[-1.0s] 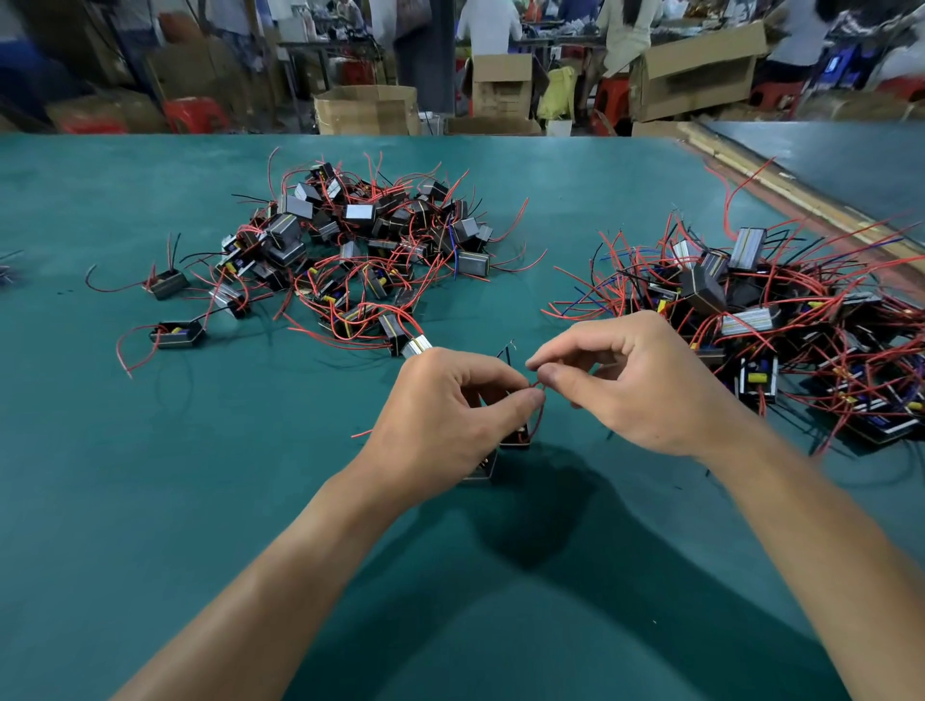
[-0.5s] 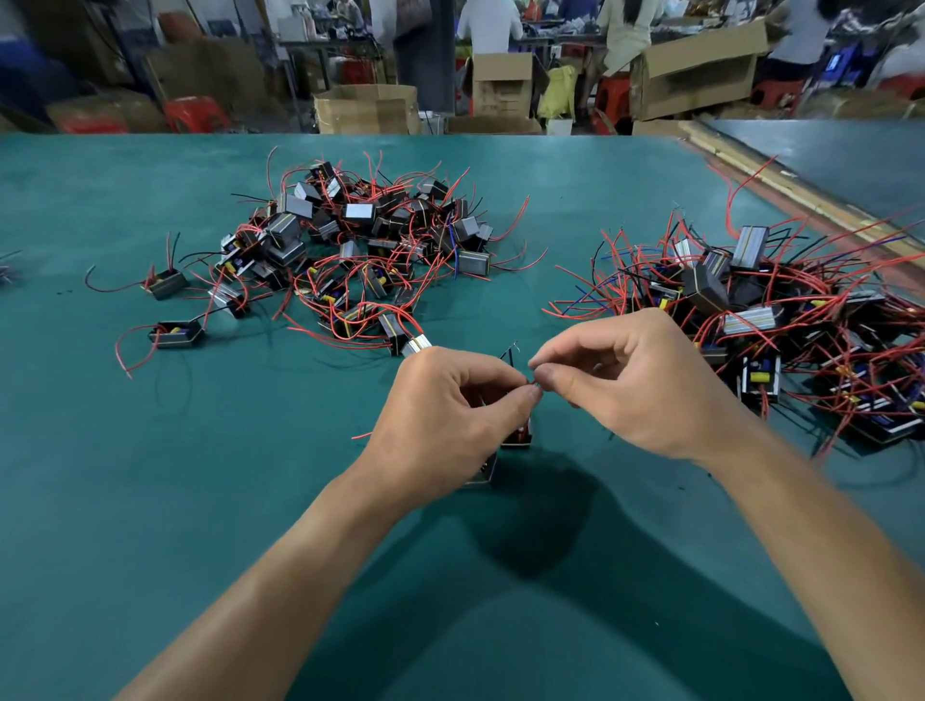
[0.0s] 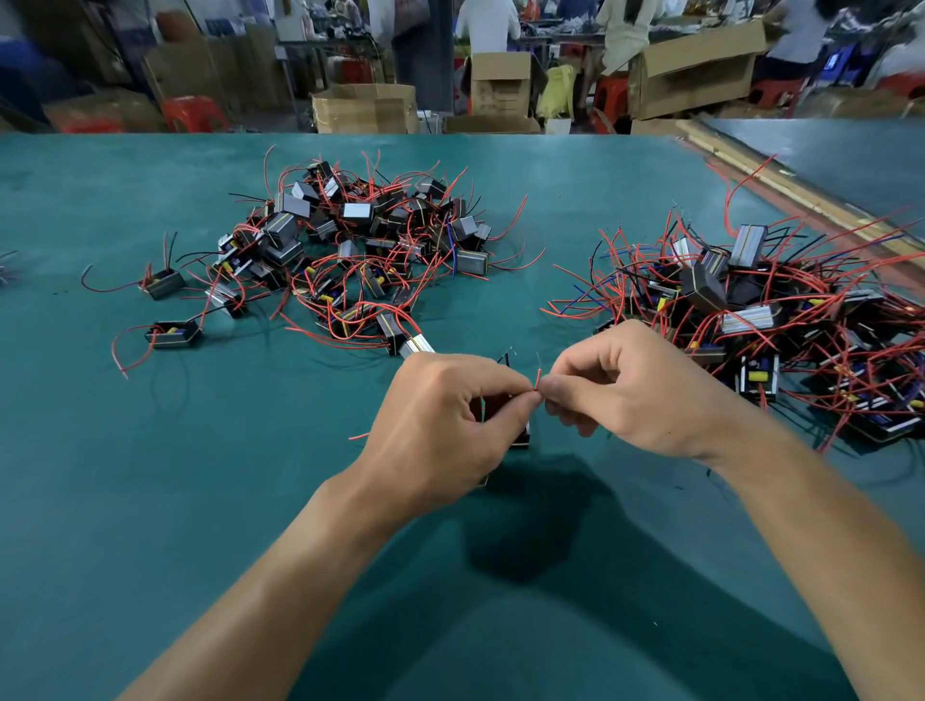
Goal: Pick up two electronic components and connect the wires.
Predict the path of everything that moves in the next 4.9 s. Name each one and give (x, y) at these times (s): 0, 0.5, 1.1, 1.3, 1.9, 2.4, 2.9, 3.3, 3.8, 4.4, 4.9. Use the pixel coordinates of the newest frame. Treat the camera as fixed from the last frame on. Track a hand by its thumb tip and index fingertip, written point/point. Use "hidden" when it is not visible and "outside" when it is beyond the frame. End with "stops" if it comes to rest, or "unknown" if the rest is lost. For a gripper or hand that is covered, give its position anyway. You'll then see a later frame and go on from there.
black wired module with yellow part: (520, 437) (524, 438) (523, 441) (524, 441) (526, 445) (529, 446) (531, 445) (531, 445) (528, 445) (543, 470) (544, 468)
left hand: (533, 391)/(527, 412) (539, 390)/(546, 411) (533, 396)/(535, 423) (530, 401)/(529, 427) (537, 407)/(534, 429) (536, 399)/(539, 423) (539, 394)/(536, 413) (530, 387)/(536, 409) (534, 389)/(530, 415) (543, 397)/(531, 421) (539, 387)/(541, 415)
right hand: (534, 381)/(557, 417) (544, 391)/(537, 388) (556, 390)/(530, 388) (552, 405)/(534, 397) (546, 409)/(535, 401) (533, 400)/(531, 400) (538, 387)/(548, 387) (532, 384)/(536, 389) (544, 408)/(547, 391) (544, 385)/(564, 408) (555, 372)/(539, 373)

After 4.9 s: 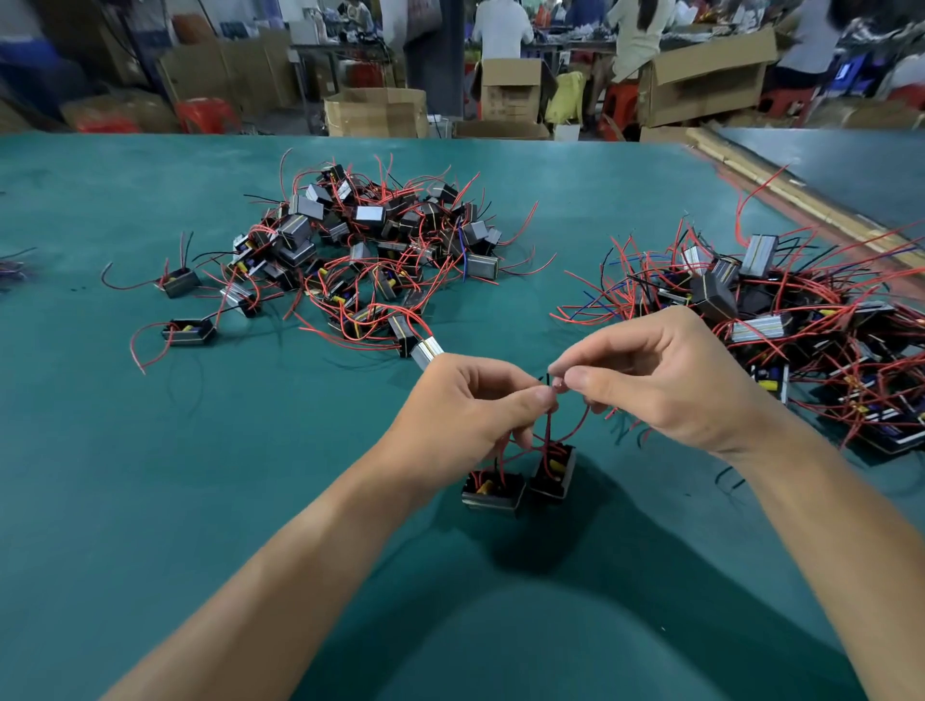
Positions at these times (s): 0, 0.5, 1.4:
left hand: (550, 391)/(551, 418) (551, 400)/(554, 421) (522, 381)/(524, 394)
right hand: (566, 377)/(551, 377) (558, 403)/(570, 414) (588, 326)/(580, 325)

